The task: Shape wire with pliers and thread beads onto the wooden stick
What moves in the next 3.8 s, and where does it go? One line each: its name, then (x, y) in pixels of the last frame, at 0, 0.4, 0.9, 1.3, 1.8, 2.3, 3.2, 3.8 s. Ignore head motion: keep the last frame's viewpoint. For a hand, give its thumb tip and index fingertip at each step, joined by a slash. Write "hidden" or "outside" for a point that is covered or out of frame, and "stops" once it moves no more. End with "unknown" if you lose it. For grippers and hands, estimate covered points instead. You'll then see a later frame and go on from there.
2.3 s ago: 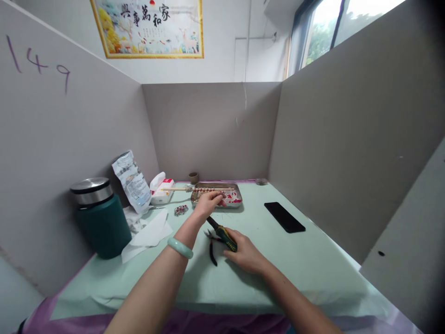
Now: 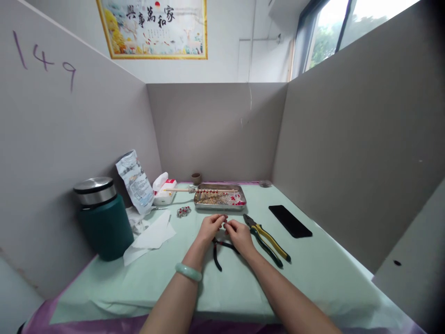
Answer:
left hand: (226, 217)/(228, 218) (225, 218)/(226, 223) (225, 220)/(226, 224) (224, 218)/(225, 221) (224, 219)/(224, 219) (218, 216)/(218, 218) (223, 222)/(227, 223) (215, 215)/(218, 210)
right hand: (226, 224)/(224, 231) (224, 226)/(221, 232) (225, 228)/(221, 233) (224, 229)/(222, 232) (226, 227)/(222, 230) (229, 224)/(226, 227) (232, 221)/(231, 221) (232, 239)/(228, 240)

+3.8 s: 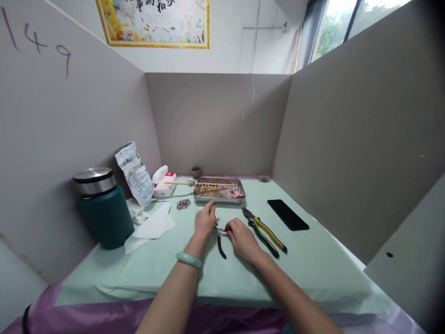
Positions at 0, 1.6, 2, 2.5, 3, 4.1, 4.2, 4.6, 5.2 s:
small black-handled pliers: (221, 236) (227, 211) (233, 211) (228, 216) (228, 216) (229, 217) (231, 216) (233, 212) (230, 215)
right hand: (230, 231)/(227, 231) (230, 211)/(225, 205) (229, 214)/(228, 212) (225, 220)/(225, 215) (226, 220)/(225, 217) (227, 220)/(226, 221) (228, 218)/(227, 220) (231, 213)/(231, 216) (228, 216)/(229, 221)

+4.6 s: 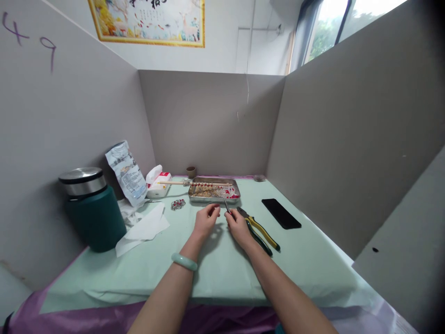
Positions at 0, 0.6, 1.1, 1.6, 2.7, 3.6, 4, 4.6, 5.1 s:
small black-handled pliers: (228, 212) (225, 215) (224, 216) (217, 218) (217, 219) (219, 221) (219, 221) (221, 220) (223, 217)
small wire piece with bead: (220, 207) (214, 206) (213, 207) (209, 211) (206, 210) (209, 206) stops
left hand: (220, 208)/(220, 207) (214, 203)/(215, 206) (212, 204)/(213, 210) (208, 210)/(209, 214) (206, 204)/(206, 210) (210, 202)/(208, 205) stops
right hand: (226, 213)/(226, 216) (222, 216)/(223, 221) (223, 219)/(223, 220) (225, 223)/(222, 223) (216, 225)/(218, 221) (219, 215)/(214, 223) (219, 216)/(214, 223) (221, 214)/(215, 222) (220, 219)/(219, 218)

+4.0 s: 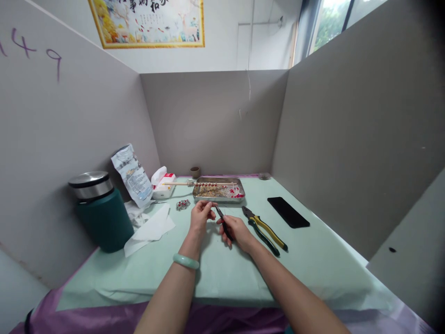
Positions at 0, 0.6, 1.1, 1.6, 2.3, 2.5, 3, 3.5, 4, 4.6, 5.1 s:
right hand: (223, 216)/(219, 223) (226, 214)/(220, 222) (225, 219)/(224, 218) (225, 220)/(225, 217) (224, 222)/(226, 221) (224, 223)/(225, 222) stops

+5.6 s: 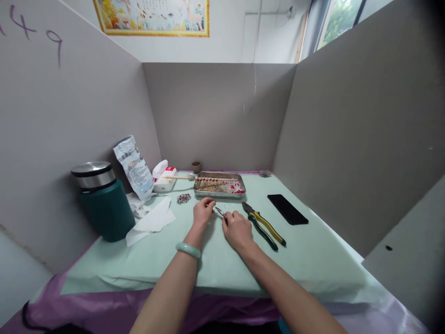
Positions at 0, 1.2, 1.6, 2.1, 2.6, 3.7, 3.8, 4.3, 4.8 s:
small black-handled pliers: (222, 214) (227, 212) (228, 212) (228, 213) (227, 213) (245, 218) stops
right hand: (225, 219)/(227, 218) (226, 216)/(226, 214) (226, 216)/(226, 214) (227, 216)/(226, 214) (225, 216)/(223, 214) (260, 202)/(264, 199) (273, 203)/(282, 199) (278, 209)/(289, 203) (282, 215)/(292, 204)

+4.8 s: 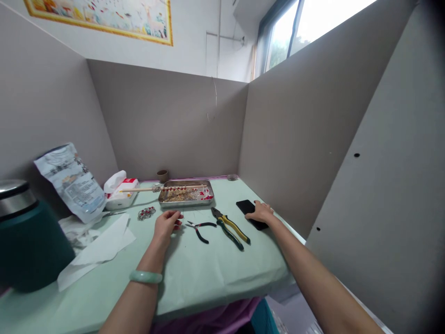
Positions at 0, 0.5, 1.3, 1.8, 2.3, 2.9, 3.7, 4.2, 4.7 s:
small wire piece with bead: (181, 218) (181, 218) (182, 220) (183, 218) (187, 219) (188, 220) (187, 221) (193, 215) (194, 215)
left hand: (182, 212)/(180, 214) (183, 212)/(180, 214) (183, 213)/(180, 214) (184, 211)/(181, 212) (190, 212)/(187, 214) (188, 212)/(187, 214) (187, 211)/(185, 213) (190, 215)/(192, 213) (191, 217)/(194, 216)
right hand: (247, 216)/(254, 204) (248, 218)/(257, 204) (267, 216)/(259, 213) (207, 218)/(207, 217) (192, 218)/(192, 222) (193, 220)/(190, 222) (193, 221)/(191, 225) (197, 216)/(196, 219) (198, 215)/(195, 215)

